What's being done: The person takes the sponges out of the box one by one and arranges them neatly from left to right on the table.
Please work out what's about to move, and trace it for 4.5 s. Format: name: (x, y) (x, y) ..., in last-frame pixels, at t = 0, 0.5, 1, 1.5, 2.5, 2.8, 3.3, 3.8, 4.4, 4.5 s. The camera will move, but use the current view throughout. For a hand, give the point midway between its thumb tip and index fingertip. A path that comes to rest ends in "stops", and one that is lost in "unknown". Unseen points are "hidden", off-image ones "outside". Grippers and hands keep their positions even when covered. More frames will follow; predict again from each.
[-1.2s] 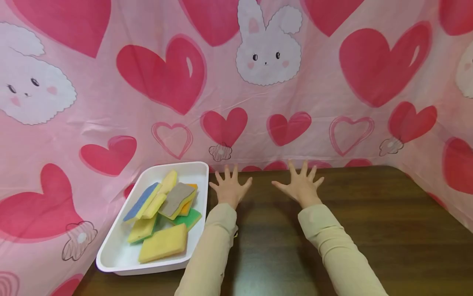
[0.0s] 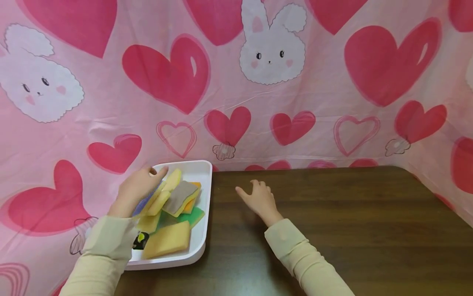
white plastic tray: (166, 214) (166, 214) (164, 215) (165, 215) (178, 215) (186, 215) (207, 214) (224, 213) (243, 213) (247, 213)
yellow rectangular sponge: (168, 241) (168, 241) (168, 241) (168, 242) (180, 242) (189, 242) (208, 241) (226, 240) (246, 240) (249, 240)
gray-topped wavy sponge: (180, 198) (180, 198) (180, 198) (183, 198) (195, 199) (203, 198) (220, 197) (238, 196) (256, 196) (258, 196)
left hand: (161, 174) (125, 196) (120, 213) (122, 220) (138, 220) (146, 220) (165, 219) (182, 217) (201, 215) (203, 215)
right hand: (244, 187) (224, 197) (209, 208) (206, 217) (218, 219) (227, 219) (246, 219) (264, 219) (283, 221) (286, 221)

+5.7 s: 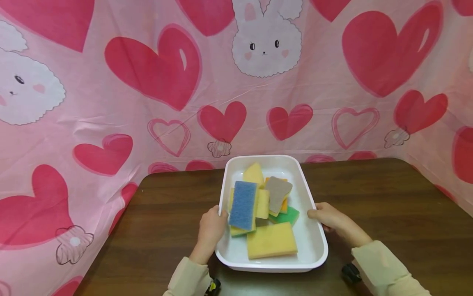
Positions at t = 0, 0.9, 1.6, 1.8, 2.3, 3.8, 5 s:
white plastic tray: (268, 213) (279, 214) stops
yellow rectangular sponge: (271, 241) (281, 242) (282, 242) (281, 242) (281, 242) (280, 241) (302, 236)
right hand: (310, 221) (319, 219) (320, 220) (323, 216) (307, 215) (294, 232) (317, 222)

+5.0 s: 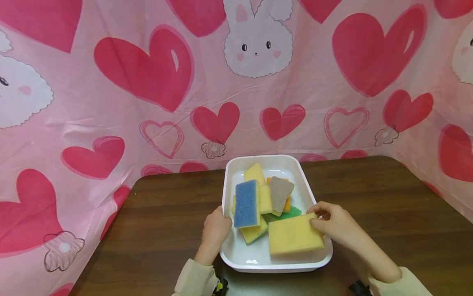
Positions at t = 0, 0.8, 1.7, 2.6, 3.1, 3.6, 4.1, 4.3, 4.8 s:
yellow rectangular sponge: (296, 235) (312, 212) (325, 166) (319, 179) (320, 179) stops
right hand: (311, 221) (334, 201) (347, 173) (335, 186) (336, 190) (338, 192) stops

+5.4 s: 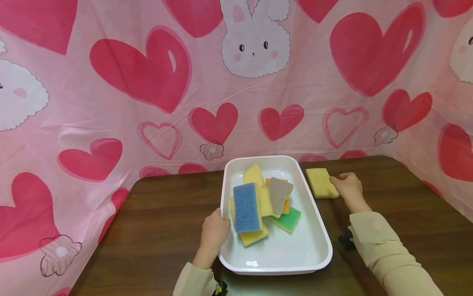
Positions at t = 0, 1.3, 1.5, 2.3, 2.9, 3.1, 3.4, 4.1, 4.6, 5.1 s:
gray-topped wavy sponge: (279, 195) (279, 195) (279, 195) (279, 195) (275, 192) (275, 192) (274, 192) (273, 190) (278, 184) (283, 180)
right hand: (339, 179) (293, 199) (289, 202) (283, 211) (283, 213) (283, 212) (283, 211) (284, 208) (291, 201) (296, 193)

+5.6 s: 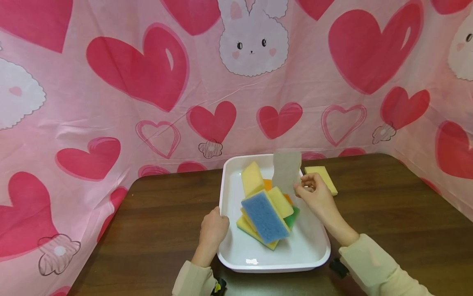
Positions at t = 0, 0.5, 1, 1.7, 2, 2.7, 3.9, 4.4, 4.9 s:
gray-topped wavy sponge: (287, 171) (294, 167) (304, 162) (326, 160) (331, 160) (339, 164) (343, 175) stops
right hand: (300, 183) (308, 179) (319, 174) (342, 170) (347, 168) (357, 169) (363, 180) (361, 180) (360, 183)

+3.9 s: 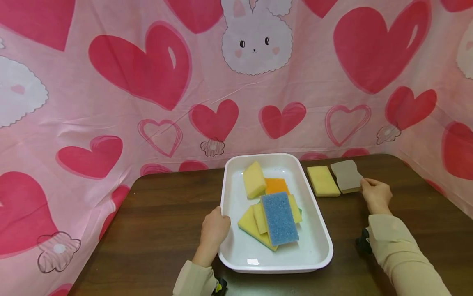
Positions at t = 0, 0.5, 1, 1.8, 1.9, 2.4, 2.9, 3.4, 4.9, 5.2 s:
right hand: (367, 181) (364, 181) (363, 184) (365, 186) (365, 186) (364, 187) (365, 187) (365, 187) (326, 180) (311, 189)

